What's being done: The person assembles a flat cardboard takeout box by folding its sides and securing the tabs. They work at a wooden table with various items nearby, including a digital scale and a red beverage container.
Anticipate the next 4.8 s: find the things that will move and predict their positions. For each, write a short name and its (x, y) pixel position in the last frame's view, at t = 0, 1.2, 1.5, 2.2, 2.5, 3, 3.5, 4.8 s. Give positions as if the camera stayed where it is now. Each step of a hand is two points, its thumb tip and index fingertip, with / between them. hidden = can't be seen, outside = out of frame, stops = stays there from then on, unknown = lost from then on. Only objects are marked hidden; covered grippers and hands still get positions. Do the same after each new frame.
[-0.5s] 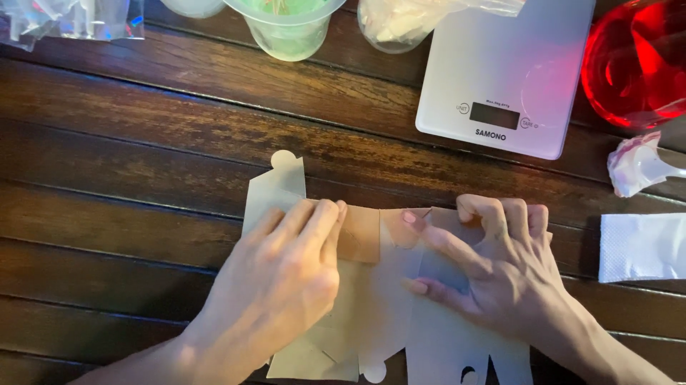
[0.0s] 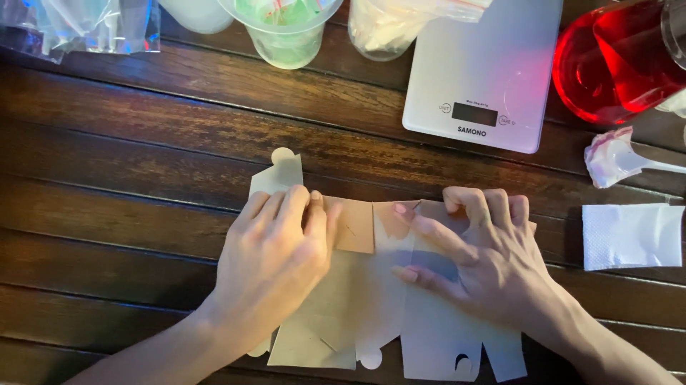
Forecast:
left hand: (337, 208)/(314, 200) (342, 223)/(352, 203) (340, 230)/(353, 203) (341, 227)/(352, 204) (333, 226)/(332, 199) (336, 240)/(326, 195) (362, 254)/(374, 211) (321, 238)/(308, 195)

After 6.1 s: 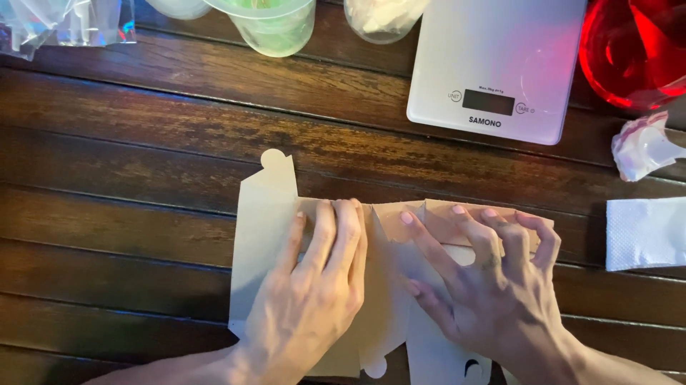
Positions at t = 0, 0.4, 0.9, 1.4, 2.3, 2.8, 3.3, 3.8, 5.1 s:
left hand: (351, 251)/(353, 201) (333, 256)/(328, 208) (324, 239)/(309, 202) (364, 260)/(383, 211) (338, 260)/(343, 203) (316, 250)/(310, 201) (353, 249)/(372, 207) (347, 246)/(366, 203) (307, 210)/(295, 166)

